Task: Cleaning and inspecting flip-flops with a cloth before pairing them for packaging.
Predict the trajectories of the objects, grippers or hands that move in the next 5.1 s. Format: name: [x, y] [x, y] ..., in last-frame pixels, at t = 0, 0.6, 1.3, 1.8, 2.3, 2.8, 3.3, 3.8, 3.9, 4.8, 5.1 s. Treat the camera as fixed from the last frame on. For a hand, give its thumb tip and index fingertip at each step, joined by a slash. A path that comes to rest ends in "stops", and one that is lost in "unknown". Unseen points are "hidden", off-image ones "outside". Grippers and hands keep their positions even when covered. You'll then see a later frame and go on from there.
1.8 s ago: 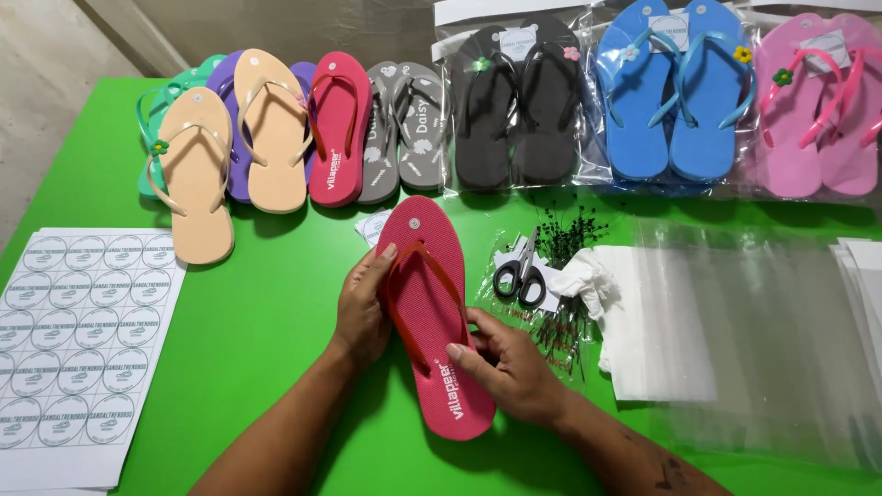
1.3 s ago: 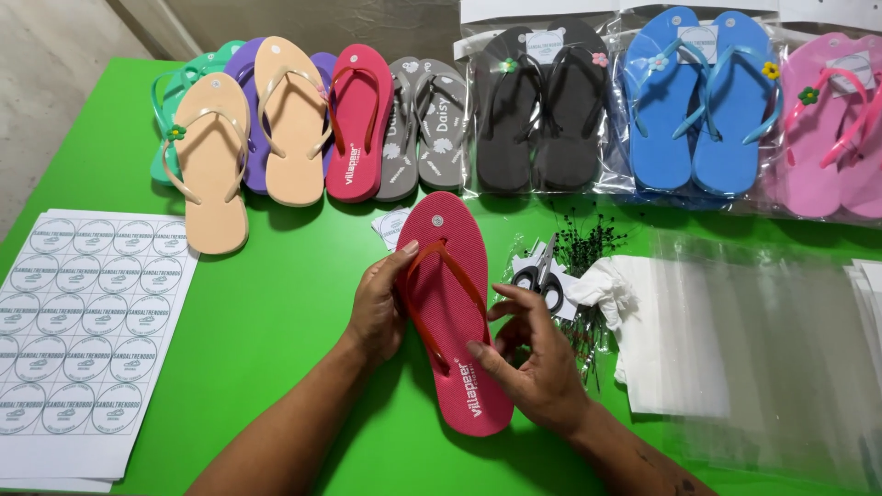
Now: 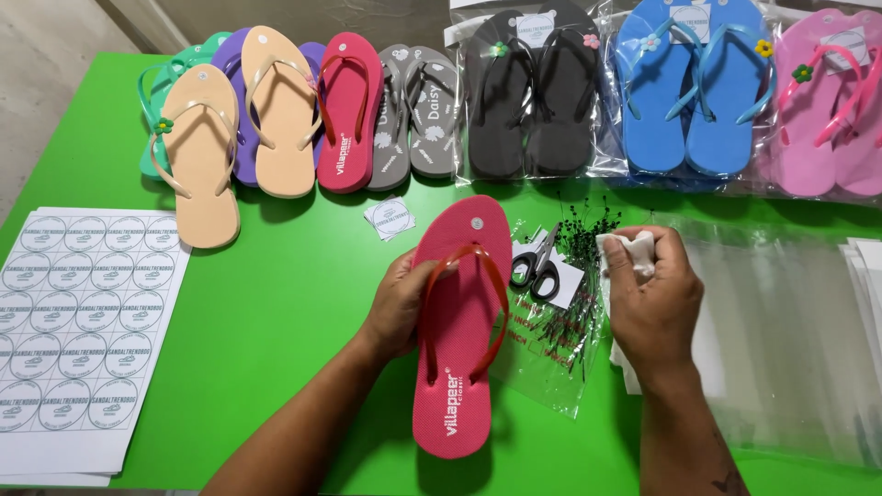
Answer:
red flip-flop: [460, 322] [498, 338] [464, 314] [443, 293] [445, 297] [462, 312] [491, 345] [481, 334] [474, 324] [486, 343] [483, 346]
crumpled white cloth: [630, 252] [558, 298] [527, 331] [529, 298] [504, 326] [513, 313] [585, 284] [553, 325] [545, 318] [579, 275] [551, 300]
left hand: [451, 263]/[454, 267] [499, 287]/[513, 262] [448, 249]/[487, 259] [408, 252]/[436, 249] [413, 262]/[434, 262] [439, 279]/[416, 248] [479, 291]/[491, 267] [478, 288]/[490, 269] [454, 268]/[475, 260] [483, 282]/[507, 268] [497, 291]/[505, 264]
right hand: [610, 239]/[621, 240] [537, 275]/[521, 299] [522, 280]/[503, 322] [519, 292]/[521, 285] [495, 329]/[485, 318] [495, 310]/[499, 303] [555, 275]/[571, 269] [544, 268]/[517, 308] [552, 261]/[517, 314] [559, 273]/[554, 263] [530, 291]/[517, 281]

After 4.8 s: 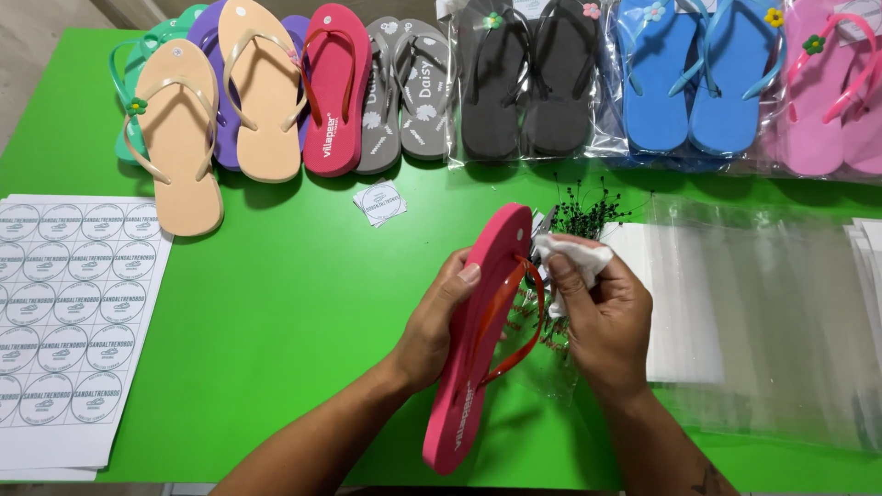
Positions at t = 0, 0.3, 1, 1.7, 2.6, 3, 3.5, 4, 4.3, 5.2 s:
red flip-flop: [478, 333] [476, 336] [468, 322] [454, 308] [479, 339] [483, 355] [488, 348] [487, 361] [487, 347] [483, 327]
crumpled white cloth: [576, 262] [546, 289] [532, 292] [505, 332] [573, 250] [514, 279] [547, 254] [490, 308] [538, 264] [565, 239]
left hand: [475, 270]/[501, 254] [489, 279]/[499, 251] [458, 266]/[465, 236] [434, 247]/[450, 246] [518, 326]/[515, 301] [517, 338]/[521, 314] [527, 342]/[526, 318] [522, 342]/[522, 316] [530, 340]/[524, 315] [487, 242]/[512, 287]
right hand: [555, 259]/[550, 249] [524, 280]/[510, 269] [511, 287]/[500, 287] [492, 326]/[465, 331] [576, 260]/[614, 213] [526, 284]/[514, 278] [551, 248]/[555, 246] [508, 306]/[505, 298] [544, 260]/[549, 256] [566, 231]/[576, 236]

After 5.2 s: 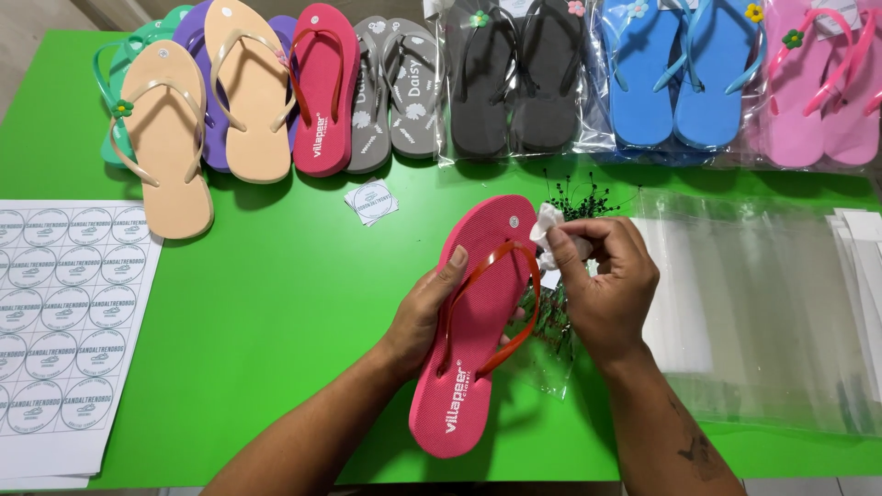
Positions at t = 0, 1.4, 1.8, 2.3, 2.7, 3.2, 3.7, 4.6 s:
red flip-flop: [474, 322] [462, 299] [452, 293] [431, 277] [422, 267] [389, 244] [400, 252] [451, 288]
crumpled white cloth: [554, 234] [471, 262] [458, 254] [441, 295] [437, 292] [426, 360] [449, 313] [471, 292]
left hand: [476, 239]/[501, 283] [435, 271]/[479, 239] [421, 257]/[470, 242] [380, 237]/[439, 260] [364, 232]/[434, 226] [314, 217]/[376, 190] [328, 207]/[387, 182] [448, 279]/[447, 266]
right hand: [554, 226]/[564, 231] [485, 274]/[481, 265] [471, 278]/[461, 253] [453, 320]/[450, 289] [446, 322]/[445, 284] [454, 367]/[430, 353] [466, 326]/[461, 308] [474, 299]/[465, 274]

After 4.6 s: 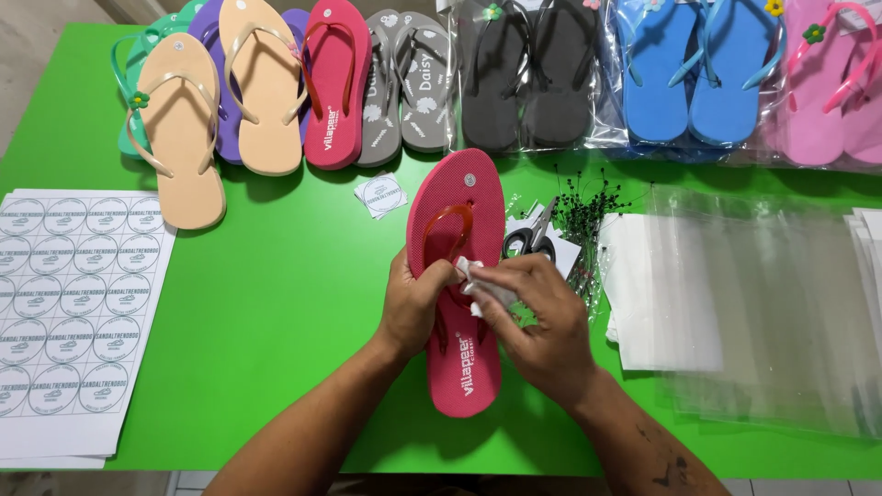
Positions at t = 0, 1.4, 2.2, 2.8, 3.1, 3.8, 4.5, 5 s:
red flip-flop: [459, 281] [486, 331] [438, 261] [380, 229] [431, 221] [444, 390] [438, 347] [452, 316]
crumpled white cloth: [480, 284] [558, 250] [482, 304] [492, 278] [567, 234] [544, 255] [536, 237] [529, 232]
left hand: [456, 272]/[456, 259] [523, 285]/[517, 289] [430, 217]/[418, 216] [340, 199]/[331, 193] [269, 188]/[361, 175] [492, 350]/[505, 343] [479, 302]/[491, 296] [468, 253]/[474, 246]
right hand: [483, 291]/[473, 266] [568, 218]/[549, 250] [480, 273]/[473, 318] [472, 280]/[469, 295] [565, 230]/[543, 240] [550, 241]/[518, 251] [544, 245]/[537, 228] [520, 249]/[531, 226]

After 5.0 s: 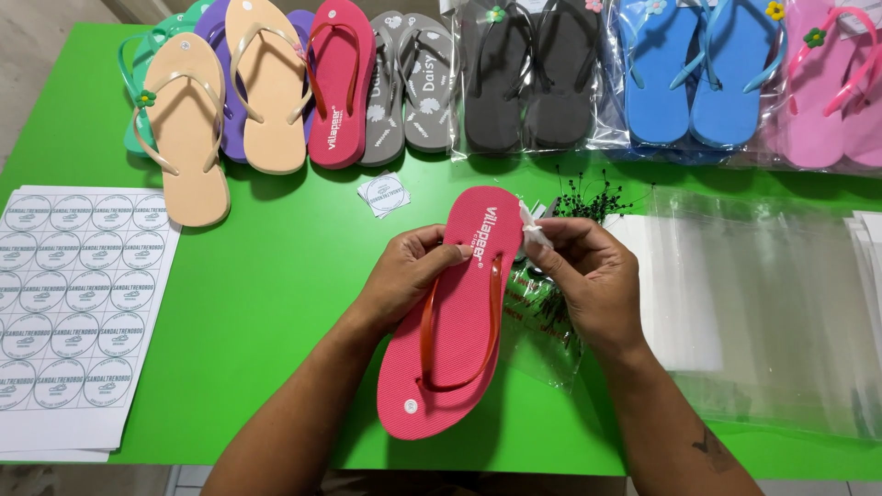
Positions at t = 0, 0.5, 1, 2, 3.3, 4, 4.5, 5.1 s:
red flip-flop: [455, 314] [445, 285] [399, 245] [465, 337] [434, 257] [416, 240] [458, 283] [460, 286]
crumpled white cloth: [532, 231] [497, 265] [490, 271] [561, 255] [472, 281] [479, 285] [516, 260] [459, 287]
left hand: [471, 252]/[477, 246] [445, 220]/[446, 208] [355, 196]/[350, 197] [467, 280]/[493, 300] [420, 201]/[416, 202] [349, 183]/[416, 172] [416, 212]/[477, 214] [411, 220]/[456, 258]
right hand: [523, 249]/[534, 226] [499, 274]/[504, 259] [493, 286]/[497, 271] [554, 274]/[551, 248] [476, 295]/[477, 282] [475, 304]/[477, 285] [521, 270]/[535, 246] [467, 302]/[461, 267]

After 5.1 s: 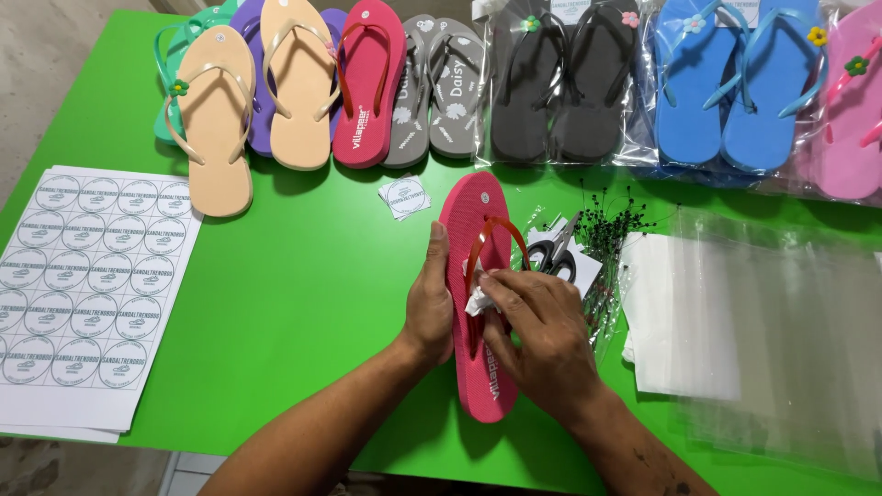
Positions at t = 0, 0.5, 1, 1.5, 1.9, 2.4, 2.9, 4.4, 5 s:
red flip-flop: [480, 295] [499, 310] [477, 285] [469, 278] [434, 252] [457, 270] [477, 296] [362, 269] [364, 271]
crumpled white cloth: [480, 296] [513, 253] [497, 281] [468, 307] [442, 347] [533, 274] [523, 262] [559, 238] [555, 239]
left hand: [435, 225]/[478, 267] [473, 246]/[515, 249] [436, 226]/[486, 237] [429, 220]/[476, 230] [380, 199]/[433, 189] [405, 199]/[472, 198] [449, 218]/[492, 230] [332, 196]/[343, 183] [370, 242]/[380, 196]
right hand: [486, 312]/[484, 277] [520, 287]/[520, 258] [502, 304]/[509, 269] [478, 322]/[471, 293] [455, 355]/[444, 331] [538, 293]/[537, 263] [535, 283]/[533, 255] [578, 261]/[571, 229] [571, 262]/[565, 231]

